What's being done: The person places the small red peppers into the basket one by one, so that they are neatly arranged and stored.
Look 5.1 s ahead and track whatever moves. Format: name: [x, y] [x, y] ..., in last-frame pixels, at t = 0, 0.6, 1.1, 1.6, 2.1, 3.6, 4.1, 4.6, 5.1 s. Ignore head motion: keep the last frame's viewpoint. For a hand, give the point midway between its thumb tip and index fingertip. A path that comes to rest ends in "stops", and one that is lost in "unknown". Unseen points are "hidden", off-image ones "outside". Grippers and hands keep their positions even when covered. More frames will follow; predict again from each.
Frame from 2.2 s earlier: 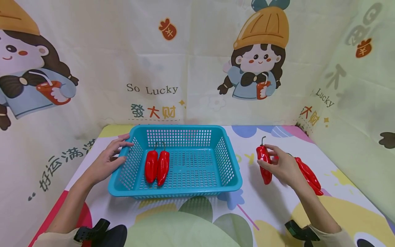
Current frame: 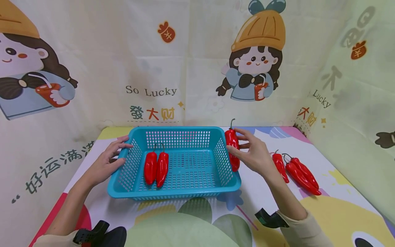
small red pepper: [233, 149] [223, 149] [214, 149] [204, 149] [195, 151] [179, 160] [178, 164] [175, 170] [176, 171]
right hand: [233, 141] [222, 141] [212, 141] [201, 140] [192, 141] [177, 153] [178, 157] [177, 161] [178, 155]

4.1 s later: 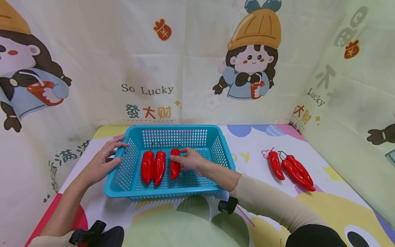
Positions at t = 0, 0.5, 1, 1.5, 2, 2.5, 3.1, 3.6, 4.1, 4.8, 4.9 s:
right hand: [175, 156] [174, 160] [175, 153] [178, 146] [184, 146] [193, 148] [206, 148] [219, 144] [230, 143] [241, 143] [244, 142]

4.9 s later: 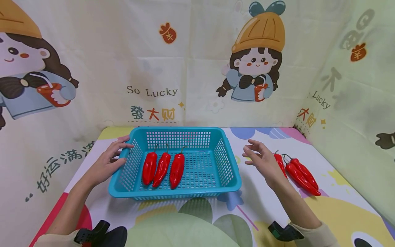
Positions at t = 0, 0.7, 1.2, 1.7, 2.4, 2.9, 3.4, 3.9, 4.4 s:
small red pepper: [281, 167] [281, 167] [281, 167] [281, 167] [281, 167] [280, 168] [278, 168] [273, 168] [273, 167]
right hand: [247, 144] [257, 147] [265, 148] [271, 152] [276, 158] [278, 159] [276, 162] [273, 164] [272, 164]

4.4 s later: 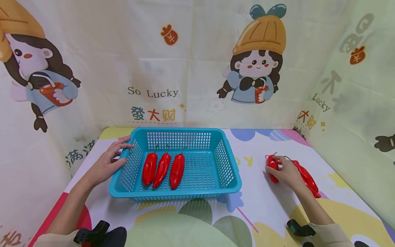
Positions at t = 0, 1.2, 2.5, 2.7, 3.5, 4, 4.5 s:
small red pepper: [273, 169] [271, 163] [255, 156] [253, 155] [241, 152] [232, 152] [222, 153]
right hand: [272, 166] [271, 160] [256, 151] [254, 151] [241, 147] [232, 147] [220, 149]

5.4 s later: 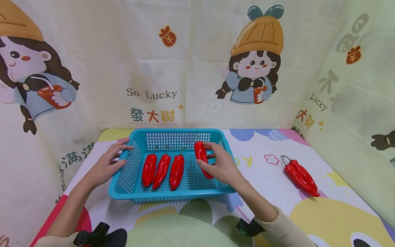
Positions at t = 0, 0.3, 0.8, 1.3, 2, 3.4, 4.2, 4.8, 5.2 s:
small red pepper: [202, 160] [199, 161] [197, 168] [198, 168] [189, 177] stops
right hand: [200, 155] [196, 156] [194, 164] [195, 164] [192, 167] [209, 153] [230, 150] [243, 151] [249, 152]

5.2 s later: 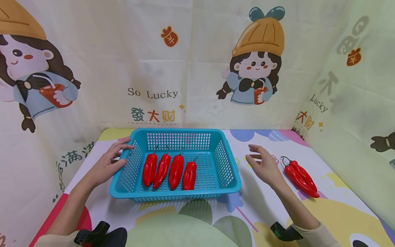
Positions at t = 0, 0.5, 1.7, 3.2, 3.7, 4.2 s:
right hand: [249, 153] [260, 154] [285, 158] [288, 174] [285, 176] [284, 170]

